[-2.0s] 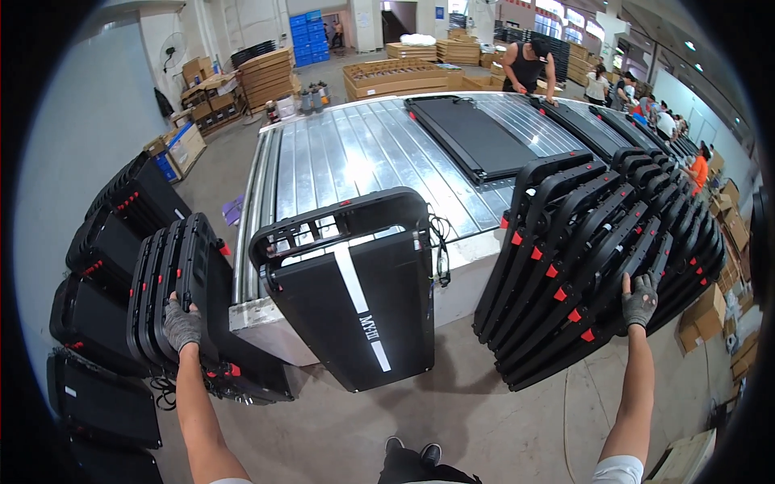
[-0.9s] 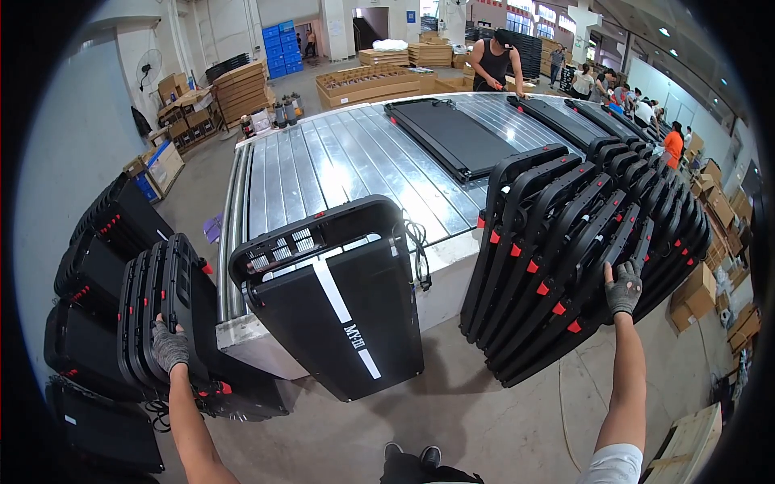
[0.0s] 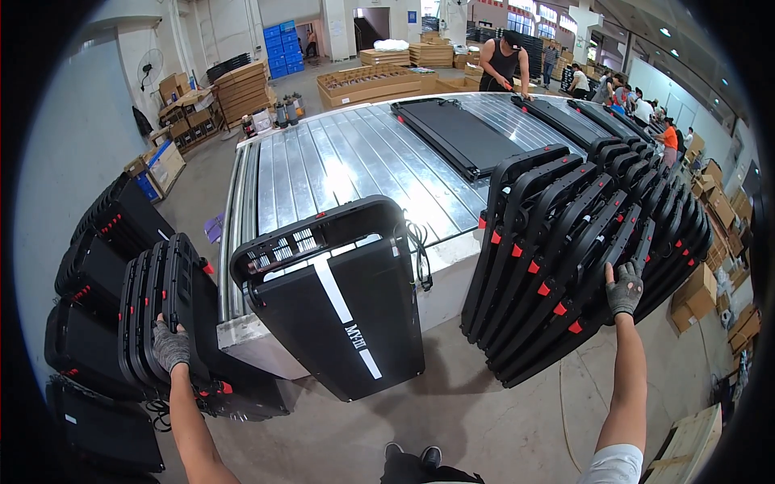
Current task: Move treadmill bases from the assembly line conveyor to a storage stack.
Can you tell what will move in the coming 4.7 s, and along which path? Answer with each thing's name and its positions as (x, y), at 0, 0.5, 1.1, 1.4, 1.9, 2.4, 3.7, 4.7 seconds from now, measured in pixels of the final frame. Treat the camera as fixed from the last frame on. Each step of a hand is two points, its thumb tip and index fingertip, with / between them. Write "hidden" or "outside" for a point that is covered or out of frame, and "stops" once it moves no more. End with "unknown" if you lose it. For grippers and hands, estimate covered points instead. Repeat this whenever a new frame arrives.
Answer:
black treadmill base with white MY-III stripe: (337, 302) (337, 302) (337, 302) (337, 302) (337, 302) (337, 302) (337, 302) (382, 307)
left hand: (176, 329)/(157, 314) (176, 329)/(157, 314) (177, 329)/(158, 314) (177, 328)/(158, 315) (177, 328)/(158, 314) (177, 325)/(160, 311) (276, 377)/(266, 363) (328, 406)/(332, 406)

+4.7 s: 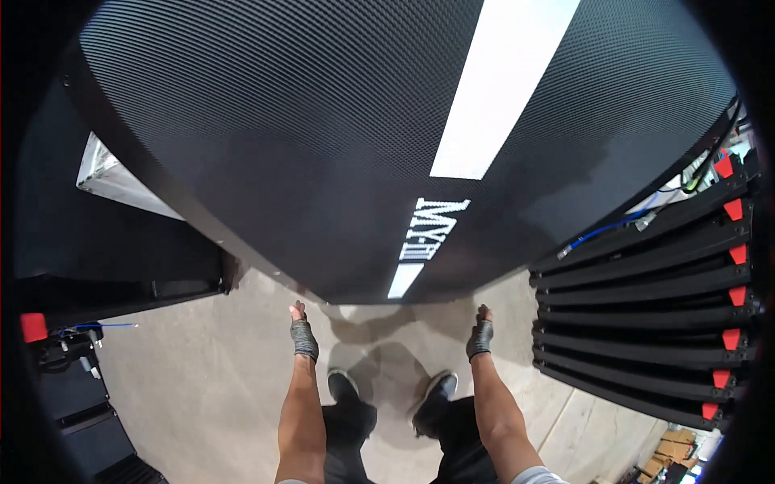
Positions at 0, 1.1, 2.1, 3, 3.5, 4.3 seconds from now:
black treadmill base with white MY-III stripe: (451, 169) (384, 154) (468, 212) (712, 233) hidden outside
left hand: (290, 307)/(297, 302) (274, 408)/(285, 396) (321, 473)/(333, 473) outside (229, 483)/(231, 449) (240, 3)/(232, 32)
right hand: (489, 311)/(481, 303) (534, 384)/(504, 384) (546, 450)/(513, 430) (612, 457)/(599, 433) (624, 406)/(615, 375) (563, 60)/(547, 54)

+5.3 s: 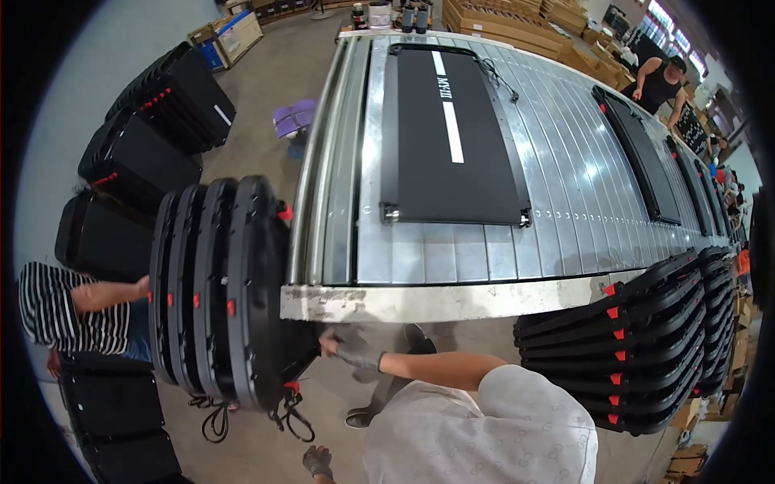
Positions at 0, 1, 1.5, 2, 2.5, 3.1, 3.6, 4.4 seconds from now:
plain black treadmill base: (161, 290) (161, 290) (161, 290) (161, 290) (205, 297) (229, 294) (205, 224) (216, 163)
left hand: (311, 449)/(311, 449) (255, 426)/(259, 425) (209, 378)/(212, 381) (188, 301)/(189, 304) (157, 236)/(165, 231) (198, 384)/(208, 387) (139, 272)/(138, 277) (194, 132)/(187, 133)
right hand: (324, 344)/(326, 348) (269, 335)/(263, 303) (280, 331)/(304, 323) (214, 385)/(227, 381) (226, 409)/(245, 408) (233, 433)/(248, 418) (143, 350)/(149, 360) (181, 200)/(190, 208)

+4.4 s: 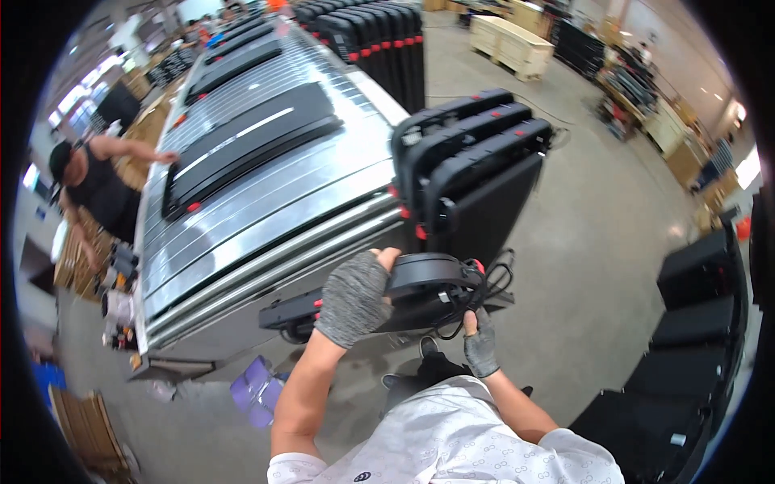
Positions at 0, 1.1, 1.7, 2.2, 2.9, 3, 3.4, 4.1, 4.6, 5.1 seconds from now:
plain black treadmill base: (394, 305) (352, 343) (285, 353) (236, 264) (258, 247) (258, 247) (251, 243) (244, 235) (249, 232) (240, 239)
left hand: (382, 285)/(396, 252) (238, 348)/(242, 335) (176, 369)/(174, 360) (122, 306)/(124, 304) (228, 352)/(231, 356) (227, 345)/(236, 350) (218, 323)/(233, 331) (195, 315)/(216, 325) stops
right hand: (470, 312)/(466, 300) (434, 327)/(435, 317) (331, 343)/(329, 334) (206, 223)/(228, 201) (299, 312)/(310, 324) (324, 299)/(329, 311) (370, 251)/(363, 257) (366, 235)/(364, 250) stops

